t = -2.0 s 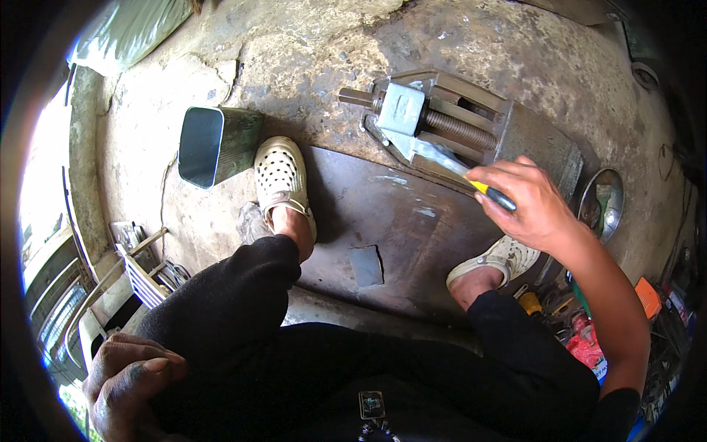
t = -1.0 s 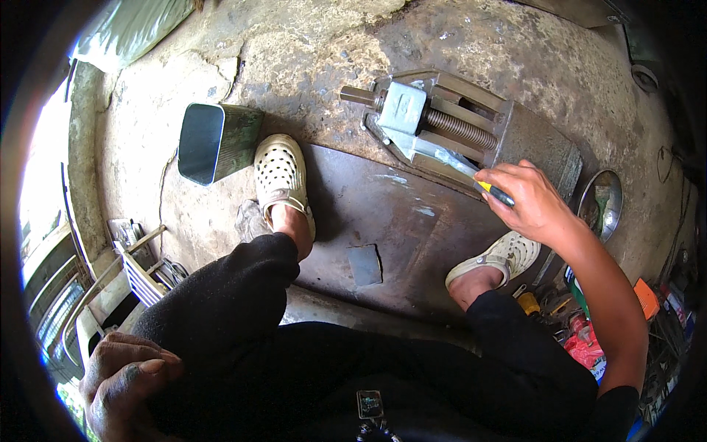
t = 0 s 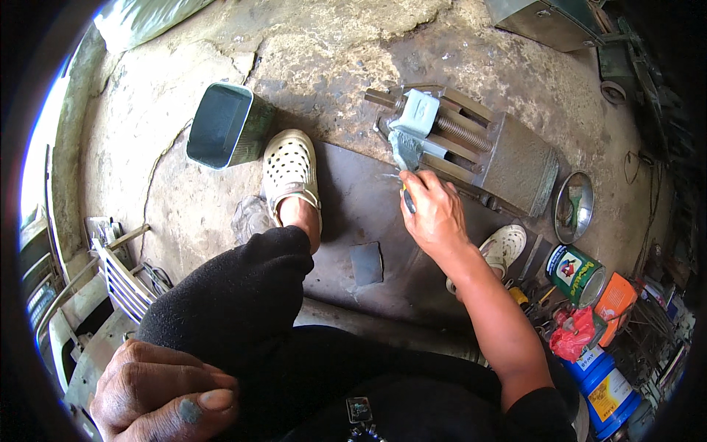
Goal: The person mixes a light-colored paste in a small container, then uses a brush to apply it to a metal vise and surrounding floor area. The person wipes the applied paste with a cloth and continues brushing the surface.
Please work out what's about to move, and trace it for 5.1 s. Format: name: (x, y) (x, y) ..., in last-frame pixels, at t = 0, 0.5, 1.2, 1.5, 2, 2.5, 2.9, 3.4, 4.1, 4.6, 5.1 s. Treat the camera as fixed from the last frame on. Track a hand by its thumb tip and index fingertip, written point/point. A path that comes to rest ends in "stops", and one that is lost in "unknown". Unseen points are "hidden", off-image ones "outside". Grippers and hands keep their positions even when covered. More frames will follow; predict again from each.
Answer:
paintbrush with yellow and black handle: (407, 167) (401, 187) (396, 179) (395, 198) (393, 208) (372, 137) (225, 129) (229, 107) stops
left hand: outside/(207, 384) outside/(210, 403) outside/(189, 411) outside/(190, 421) outside/(172, 409) outside/(183, 403) outside/(164, 396) outside/(162, 399) outside/(108, 364) (40, 292)/(33, 251) (311, 189)/(305, 186)
right hand: (405, 196)/(404, 175) (396, 211)/(397, 194) (394, 208)/(395, 189) (393, 219)/(394, 201) (396, 234)/(396, 215) (425, 159)/(410, 134) (235, 126)/(238, 120) (251, 104)/(245, 105) (350, 153)/(352, 165) (505, 246)/(501, 237) (475, 329)/(479, 319)

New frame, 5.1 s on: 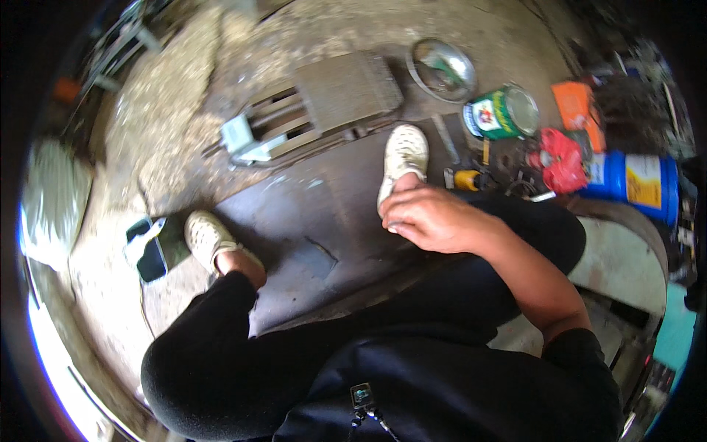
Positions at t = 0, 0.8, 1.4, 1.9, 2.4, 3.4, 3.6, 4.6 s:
white wiping cloth: hidden (642, 416) (656, 349) (568, 91) (351, 191) (396, 176) (381, 184) (274, 181)
right hand: (396, 229)/(395, 220) (646, 336)/(650, 340) unknown

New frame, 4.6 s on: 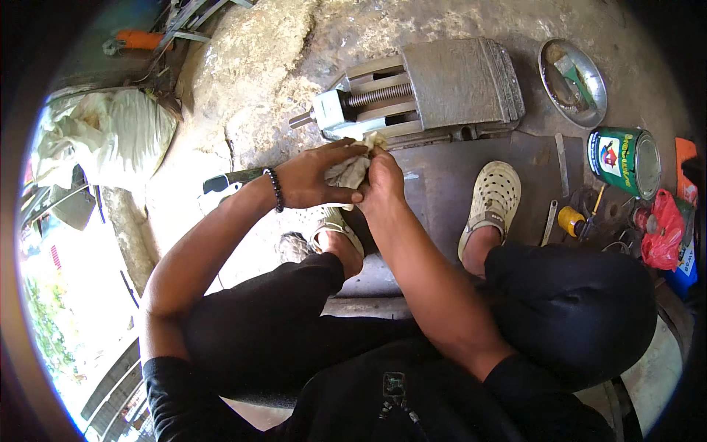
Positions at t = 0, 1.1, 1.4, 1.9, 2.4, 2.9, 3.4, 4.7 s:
white wiping cloth: (353, 168) (387, 138) (383, 135) (389, 125) (395, 126) (374, 136) (369, 139) (355, 143)
left hand: (353, 196)/(358, 149) (381, 155)/(385, 123) (378, 158)/(379, 123) (398, 161)/(406, 126) (394, 159)/(398, 130) (391, 175)/(397, 139) (382, 179)/(388, 142) (370, 185)/(372, 144)
right hand: (371, 140)/(355, 138) (401, 128)/(397, 123) (408, 119)/(405, 120) (412, 103)/(403, 111) (427, 109)/(413, 114) (401, 119)/(396, 122) (392, 124)/(388, 126) (373, 131)/(370, 133)

